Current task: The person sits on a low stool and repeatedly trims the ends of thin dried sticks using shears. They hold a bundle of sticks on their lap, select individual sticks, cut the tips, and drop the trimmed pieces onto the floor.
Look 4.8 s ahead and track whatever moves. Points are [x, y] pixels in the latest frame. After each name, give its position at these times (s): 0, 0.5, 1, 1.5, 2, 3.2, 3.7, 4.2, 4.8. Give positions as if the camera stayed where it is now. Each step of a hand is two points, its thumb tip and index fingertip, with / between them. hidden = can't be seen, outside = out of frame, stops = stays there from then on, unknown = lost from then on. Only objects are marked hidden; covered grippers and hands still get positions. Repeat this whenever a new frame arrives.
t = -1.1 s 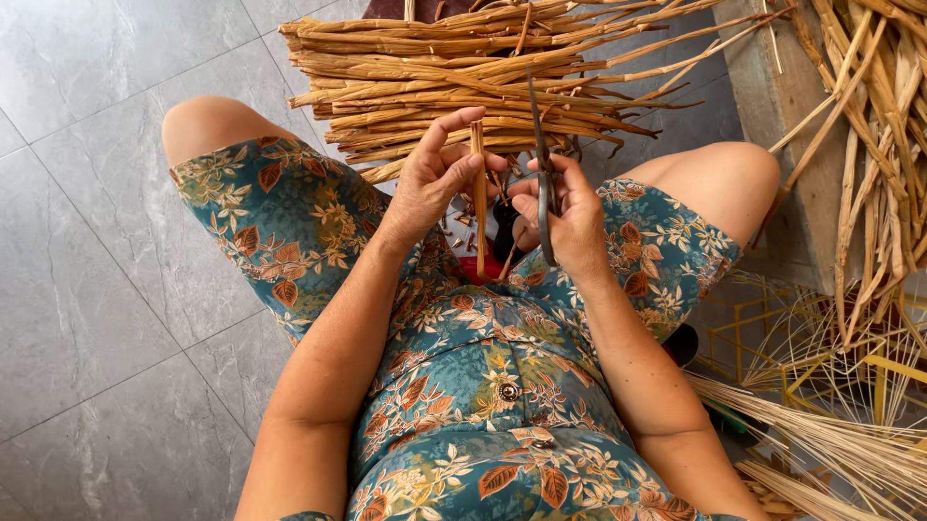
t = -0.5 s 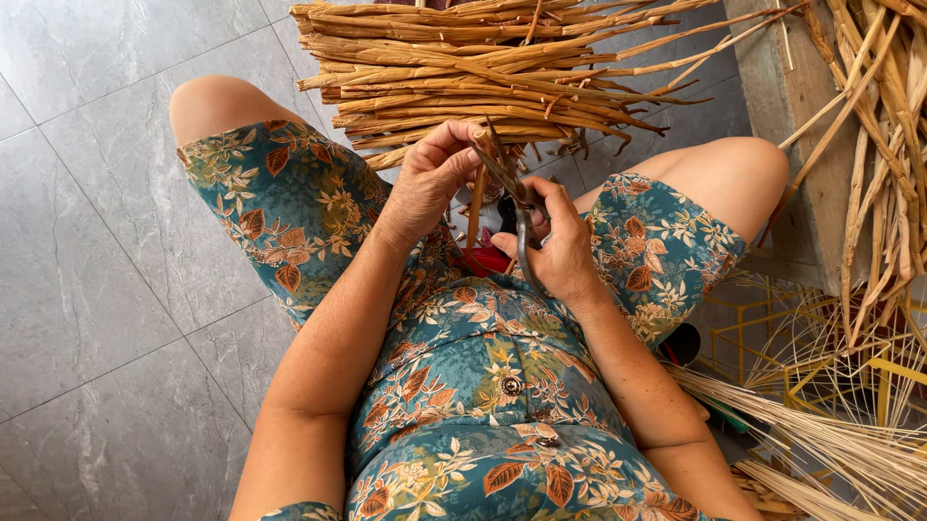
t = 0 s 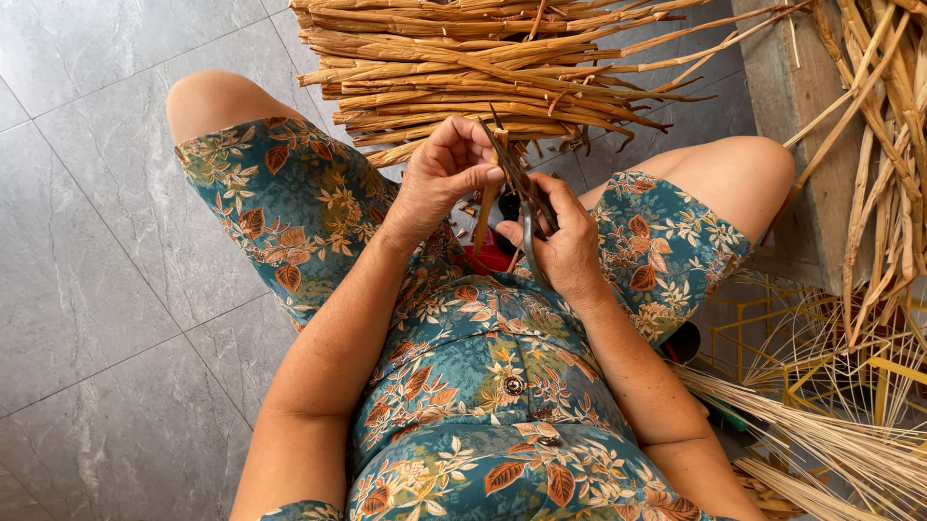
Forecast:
dark metal shears: [523, 191] [521, 191] [539, 194] [512, 190] [460, 269] [529, 203] hidden hidden [508, 35]
thin dried tan stick: [487, 203] [493, 202] [496, 208] [416, 166] [448, 228] [507, 208] hidden hidden hidden
left hand: [492, 167]/[484, 148] [492, 161]/[486, 154] [496, 160]/[495, 155] [323, 76]/[328, 79] [487, 148]/[516, 151] [500, 157]/[535, 116] [453, 130]/[460, 112] [455, 121]/[462, 108] [447, 110]/[455, 101]
right hand: [495, 228]/[528, 178] [488, 231]/[525, 175] [504, 217]/[523, 188] [511, 217]/[525, 189] [470, 274]/[467, 248] [505, 235]/[521, 202] unknown

